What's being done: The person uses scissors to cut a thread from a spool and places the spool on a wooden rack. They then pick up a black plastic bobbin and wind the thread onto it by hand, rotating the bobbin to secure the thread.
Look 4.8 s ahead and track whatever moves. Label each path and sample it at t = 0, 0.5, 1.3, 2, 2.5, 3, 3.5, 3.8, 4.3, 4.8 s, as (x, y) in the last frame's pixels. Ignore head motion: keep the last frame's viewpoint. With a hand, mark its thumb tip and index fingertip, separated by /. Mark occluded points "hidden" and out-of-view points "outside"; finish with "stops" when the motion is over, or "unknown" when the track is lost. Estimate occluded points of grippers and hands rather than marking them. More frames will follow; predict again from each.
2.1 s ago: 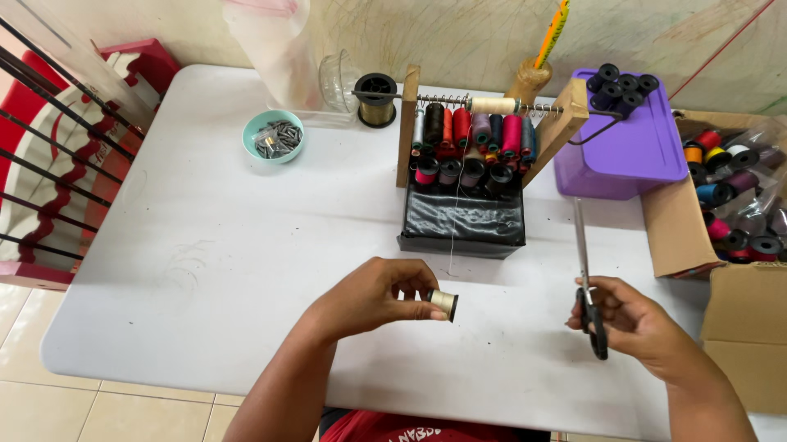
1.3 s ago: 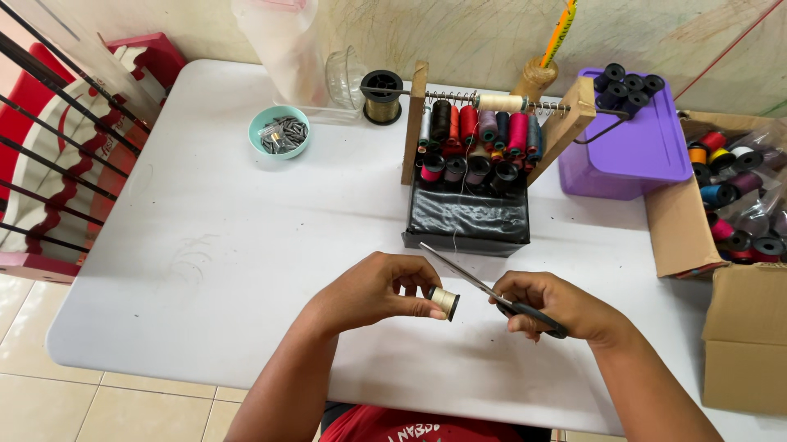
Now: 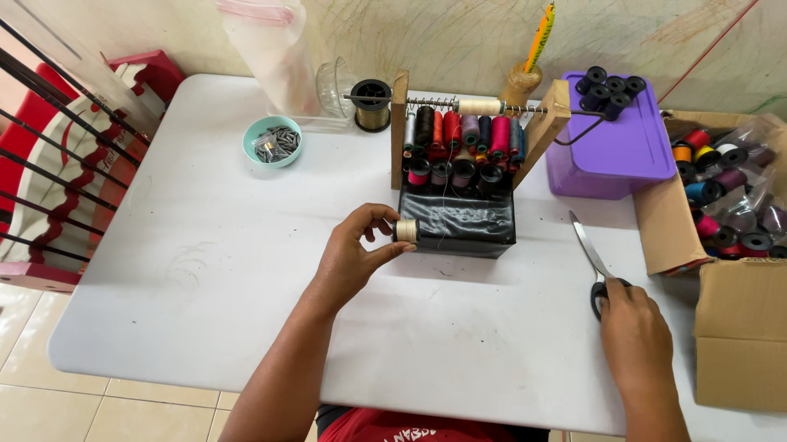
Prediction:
small cream thread spool with black ends: (406, 231) (445, 258) (489, 248) (513, 185) (505, 180) (502, 178) (504, 181) (504, 181) (505, 185) (505, 188)
left hand: (411, 247)/(397, 222) (452, 279)/(436, 249) (466, 289)/(448, 237) (420, 216)/(401, 188) (431, 208)/(405, 171) (433, 209)/(407, 172) (424, 212)/(399, 176) (363, 186)/(371, 160) (391, 108)/(401, 124) (401, 92)/(404, 117)
right hand: (607, 303)/(609, 286) (475, 287)/(476, 248) (501, 266)/(500, 239) (511, 196)/(520, 171) (506, 193)/(516, 180) (489, 186)/(515, 177) (536, 178)/(547, 177) (579, 177)/(552, 172) (571, 126)/(541, 111) (537, 133)/(530, 135)

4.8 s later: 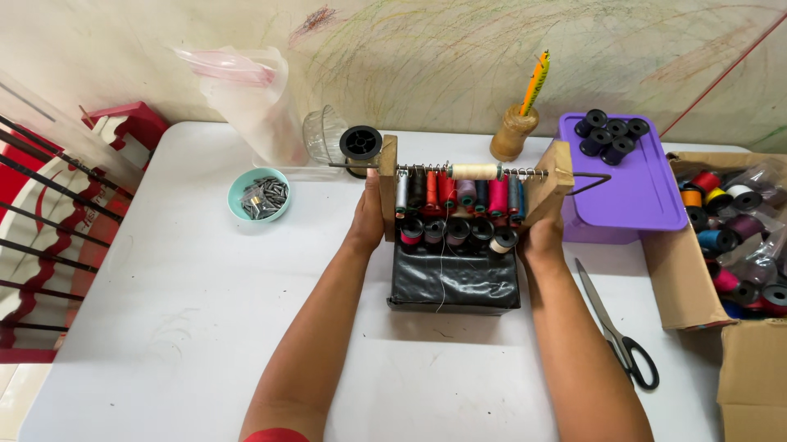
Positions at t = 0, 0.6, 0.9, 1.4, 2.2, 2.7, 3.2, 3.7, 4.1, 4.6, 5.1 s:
left hand: (387, 152)/(393, 167) (389, 152)/(392, 170) (393, 151)/(398, 167) (352, 163)/(382, 158) (454, 211)/(442, 191) (482, 262)/(488, 253) (474, 259)/(479, 257) (469, 257)/(470, 256) (469, 257)/(469, 258) (473, 261)/(472, 261) (474, 253)/(475, 245)
right hand: (534, 180)/(527, 178) (492, 261)/(528, 192) (494, 252)/(523, 192) (495, 257)/(519, 201) (567, 192)/(575, 179) (491, 181)/(490, 160) (493, 177)/(489, 152) (492, 189)/(488, 156) (491, 193)/(492, 149) (486, 194)/(491, 137) (493, 197)/(492, 164)

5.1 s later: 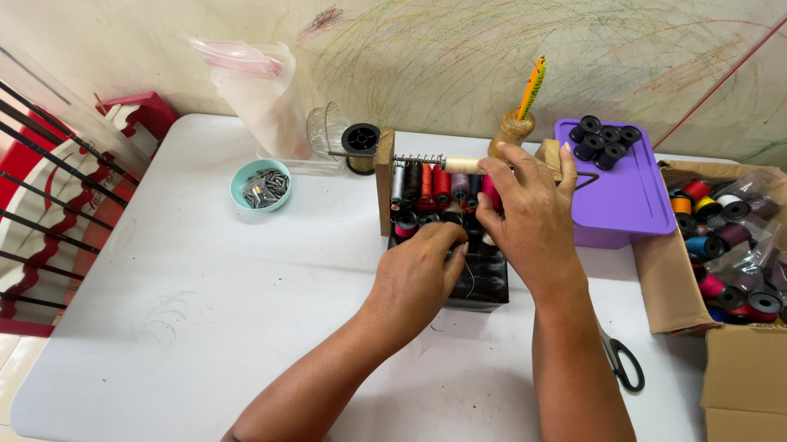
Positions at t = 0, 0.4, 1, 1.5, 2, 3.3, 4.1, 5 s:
left hand: (462, 247)/(464, 241) (468, 222)/(476, 186) (480, 252)/(478, 233) (479, 256)/(475, 238) (475, 258)/(471, 245) (468, 256)/(464, 242) (473, 256)/(470, 241) (461, 243)/(458, 228)

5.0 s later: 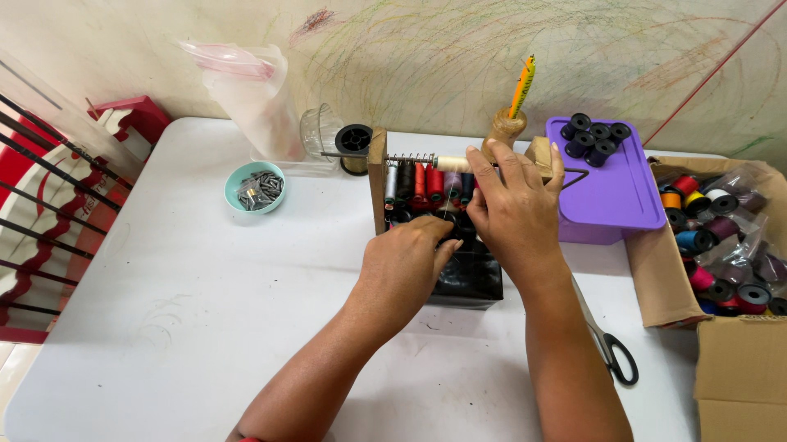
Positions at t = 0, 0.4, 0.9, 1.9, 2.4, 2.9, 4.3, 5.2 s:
left hand: (454, 242)/(451, 227) (451, 241)/(449, 225) (449, 240)/(447, 226) (452, 221)/(453, 195) outside unknown
right hand: (480, 193)/(472, 150) (480, 194)/(471, 156) (479, 196)/(471, 149) (481, 194)/(471, 152) (535, 198)/(530, 160) (438, 378)/(441, 340) (446, 369)/(450, 349) (443, 378)/(446, 354)

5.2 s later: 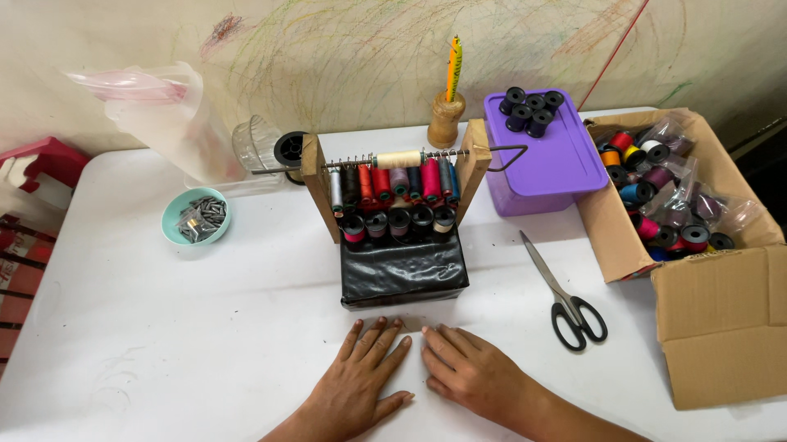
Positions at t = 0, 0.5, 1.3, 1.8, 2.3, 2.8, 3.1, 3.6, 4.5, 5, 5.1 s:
black plastic bobbin: (539, 123) (539, 123) (585, 117) (611, 117) (478, 197) (430, 211) (435, 211) (434, 217) (419, 242) stops
left hand: (415, 396)/(410, 339) (416, 395)/(411, 343) (411, 389)/(407, 345) (427, 363)/(424, 358) (416, 231)/(414, 217) (418, 231)/(410, 193) (415, 229)/(416, 185) (437, 243)/(430, 195) (424, 259)/(431, 212) (431, 268)/(426, 236) (431, 270)/(424, 243)
right hand: (426, 373)/(425, 349) (555, 160)/(562, 139) (580, 120)/(598, 101) (613, 122)/(633, 109) (487, 215)/(503, 186) (439, 236)/(445, 191) (438, 227)/(454, 185) (432, 232)/(456, 189) (447, 258)/(427, 254) (447, 255)/(439, 258) (446, 254)/(439, 256)

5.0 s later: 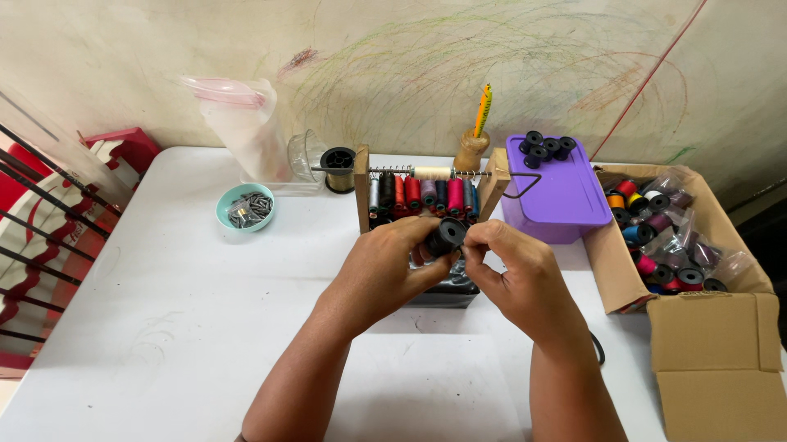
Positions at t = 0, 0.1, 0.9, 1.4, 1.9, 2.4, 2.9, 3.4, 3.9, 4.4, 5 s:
black plastic bobbin: (446, 236) (446, 235) (444, 229) (415, 212) (425, 217) (473, 216) (469, 224) (465, 228) (460, 223) (463, 226) (435, 210)
left hand: (453, 257)/(451, 233) (453, 259)/(448, 239) (456, 255)/(442, 236) (433, 238)/(420, 213) (426, 237)/(431, 194) (458, 243)/(445, 177) (453, 237)/(452, 213) (456, 243)/(451, 226) (455, 235)/(450, 223) (456, 237)/(455, 219) (424, 220)/(429, 190)
right hand: (467, 249)/(461, 250) (466, 248)/(461, 247) (485, 235)/(483, 239) (506, 227)/(490, 231) (466, 248)/(474, 216) (490, 223)/(488, 192) (491, 225)/(477, 198) (489, 231)/(467, 199) (480, 226)/(459, 190) (509, 229)/(485, 182) (514, 239)/(502, 206)

